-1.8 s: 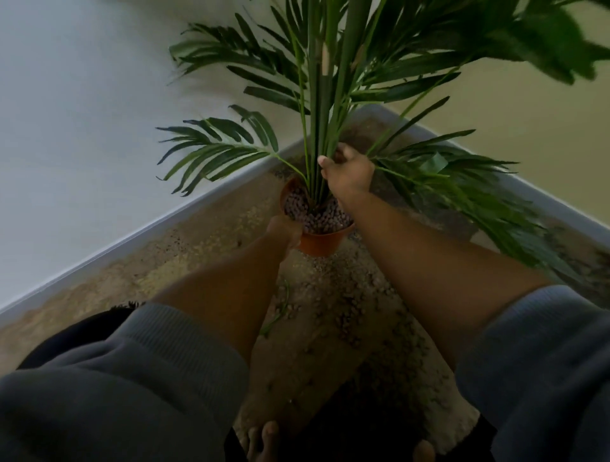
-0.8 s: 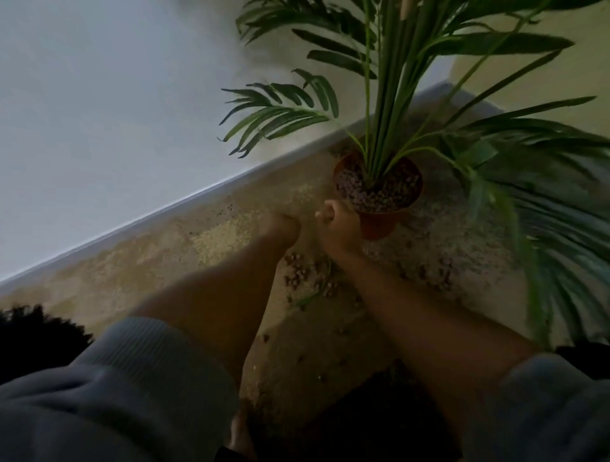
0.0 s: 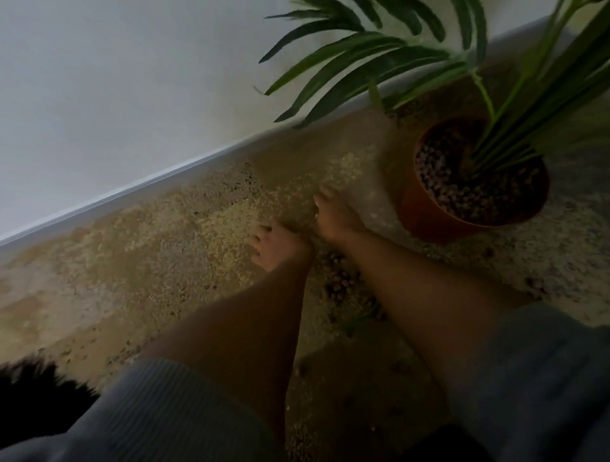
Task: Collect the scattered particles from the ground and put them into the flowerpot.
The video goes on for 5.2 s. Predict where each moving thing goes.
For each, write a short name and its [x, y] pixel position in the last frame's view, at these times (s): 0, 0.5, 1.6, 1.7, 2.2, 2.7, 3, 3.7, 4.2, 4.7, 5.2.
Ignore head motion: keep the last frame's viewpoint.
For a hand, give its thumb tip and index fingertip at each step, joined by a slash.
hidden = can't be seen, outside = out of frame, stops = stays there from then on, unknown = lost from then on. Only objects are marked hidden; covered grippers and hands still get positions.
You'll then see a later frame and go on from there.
handful of brown clay pebbles: [341, 281] hidden [372, 274] [374, 276] [417, 209] [462, 179] hidden hidden hidden hidden hidden
left hand: [293, 234]/[276, 226] [304, 260]/[296, 257] [323, 272]/[339, 275] [331, 263]/[345, 270] [397, 185]/[408, 177] [439, 170]/[450, 161] [366, 196]/[366, 184] [351, 285]/[339, 257] [337, 298]/[343, 287] [333, 300]/[340, 293] [332, 297]/[325, 281]
right hand: [319, 210]/[318, 191] [310, 252]/[317, 243] [372, 273]/[377, 274] [374, 272]/[379, 275] [443, 201]/[425, 195] [516, 190]/[493, 179] [429, 201]/[422, 196] [346, 312]/[354, 270] [353, 303]/[353, 303] [361, 297]/[356, 290] [366, 283]/[366, 275]

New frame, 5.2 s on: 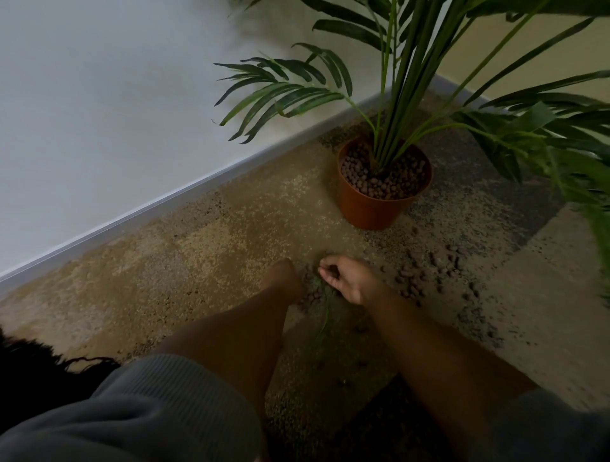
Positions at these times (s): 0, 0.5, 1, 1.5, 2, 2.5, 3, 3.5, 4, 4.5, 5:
left hand: [297, 283]/[290, 273] [299, 281]/[289, 283] [313, 206]/[320, 202] [363, 158]/[374, 165] [298, 219]/[303, 218] [288, 272]/[274, 253] [296, 280]/[299, 274] [292, 256]/[305, 254] [331, 176]/[347, 169] [346, 175]/[355, 169] [309, 234]/[315, 228]
right hand: [321, 263]/[321, 259] [326, 263]/[323, 260] [356, 197]/[340, 199] [408, 171]/[387, 161] [332, 228]/[326, 222] [309, 266]/[321, 249] [306, 279]/[303, 273] [330, 252]/[335, 249] [380, 173]/[366, 168] [404, 177]/[389, 176] [332, 238]/[327, 236]

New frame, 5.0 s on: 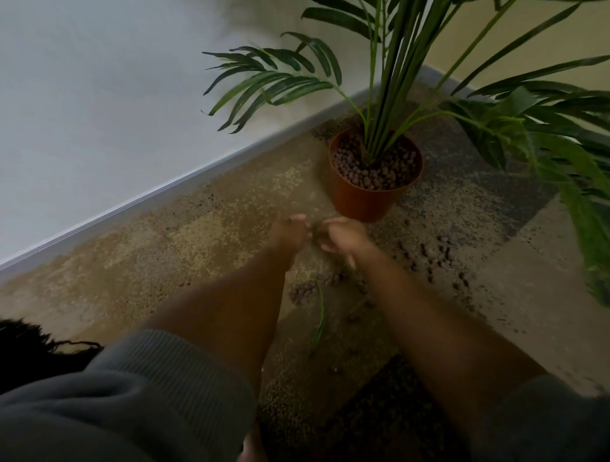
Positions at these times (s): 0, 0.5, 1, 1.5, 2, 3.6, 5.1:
small green leaf piece: [322, 316] [322, 316] [322, 316] [322, 316] [322, 316] [322, 316] [311, 272]
left hand: [300, 225]/[306, 219] [307, 305]/[303, 278] [304, 286]/[296, 286] [296, 279]/[298, 281] [302, 192]/[322, 185] [281, 276]/[279, 277] [290, 253]/[302, 257]
right hand: [324, 229]/[318, 227] [321, 283]/[325, 267] [326, 282]/[323, 277] [324, 270]/[321, 267] [360, 200]/[345, 197] [299, 293]/[297, 272] [320, 258]/[314, 252]

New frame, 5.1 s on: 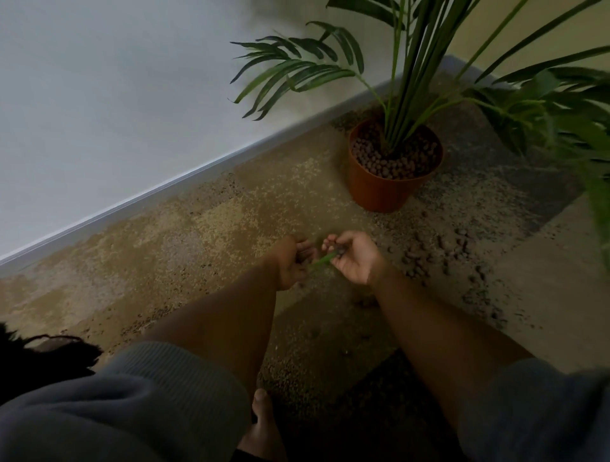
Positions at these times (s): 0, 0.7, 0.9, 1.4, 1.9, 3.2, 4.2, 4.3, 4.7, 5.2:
left hand: [306, 239]/[318, 243] [355, 149]/[366, 149] [385, 157]/[423, 159] [331, 167]/[335, 161] [340, 241]/[345, 234] [358, 161]/[365, 143] [300, 292]/[298, 280] [301, 293]/[299, 285] [318, 324]/[314, 316] [313, 332]/[313, 326]
right hand: [335, 245]/[330, 239] [412, 157]/[400, 149] [397, 173]/[387, 177] [372, 173]/[363, 172] [356, 240]/[350, 243] [410, 167]/[407, 164] [357, 312]/[351, 298] [358, 310]/[351, 302] [354, 317]/[353, 304] [352, 331]/[341, 328]

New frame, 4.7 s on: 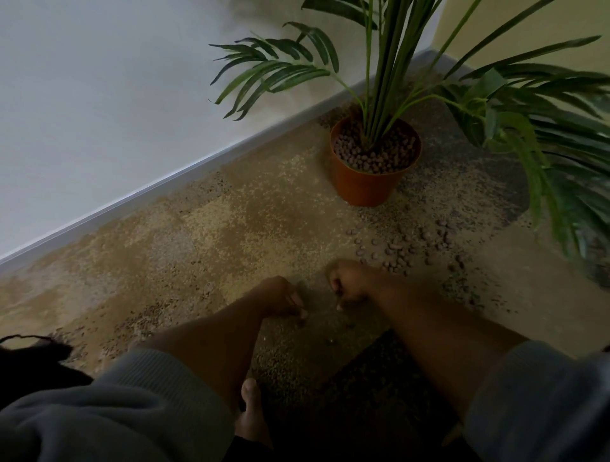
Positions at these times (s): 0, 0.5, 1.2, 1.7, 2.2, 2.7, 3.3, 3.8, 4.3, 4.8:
left hand: [304, 315]/[301, 308] [300, 323]/[300, 317] [307, 261]/[315, 259] [321, 169]/[335, 165] [345, 140]/[356, 142] [346, 211]/[349, 202] [358, 233]/[362, 227] [361, 252]/[360, 250] [352, 252]/[352, 252] [349, 262]/[345, 260]
right hand: [339, 307]/[337, 295] [337, 320]/[327, 318] [325, 318]/[319, 313] [385, 154]/[369, 155] [397, 153]/[386, 148] [379, 213]/[378, 214] [365, 228]/[368, 228] [368, 252]/[364, 251] [357, 264]/[354, 257] [360, 266]/[356, 259]

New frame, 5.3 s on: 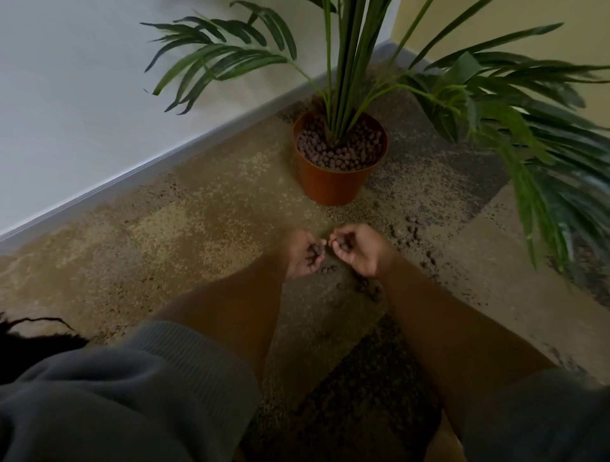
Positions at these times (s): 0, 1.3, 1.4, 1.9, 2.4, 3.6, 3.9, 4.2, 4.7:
left hand: [315, 245]/[323, 245] [310, 182]/[320, 181] [314, 204]/[322, 205] [320, 287]/[322, 278] [324, 280]/[328, 277] [331, 345]/[330, 329] [334, 291]/[329, 303] [296, 216]/[309, 211] [312, 135]/[332, 131]
right hand: [336, 233]/[336, 233] [336, 192]/[330, 189] [335, 217]/[328, 216] [332, 276]/[327, 270] [336, 282]/[333, 280] [339, 299]/[329, 298] [336, 262]/[329, 257] [358, 205]/[347, 198] [371, 147]/[355, 143]

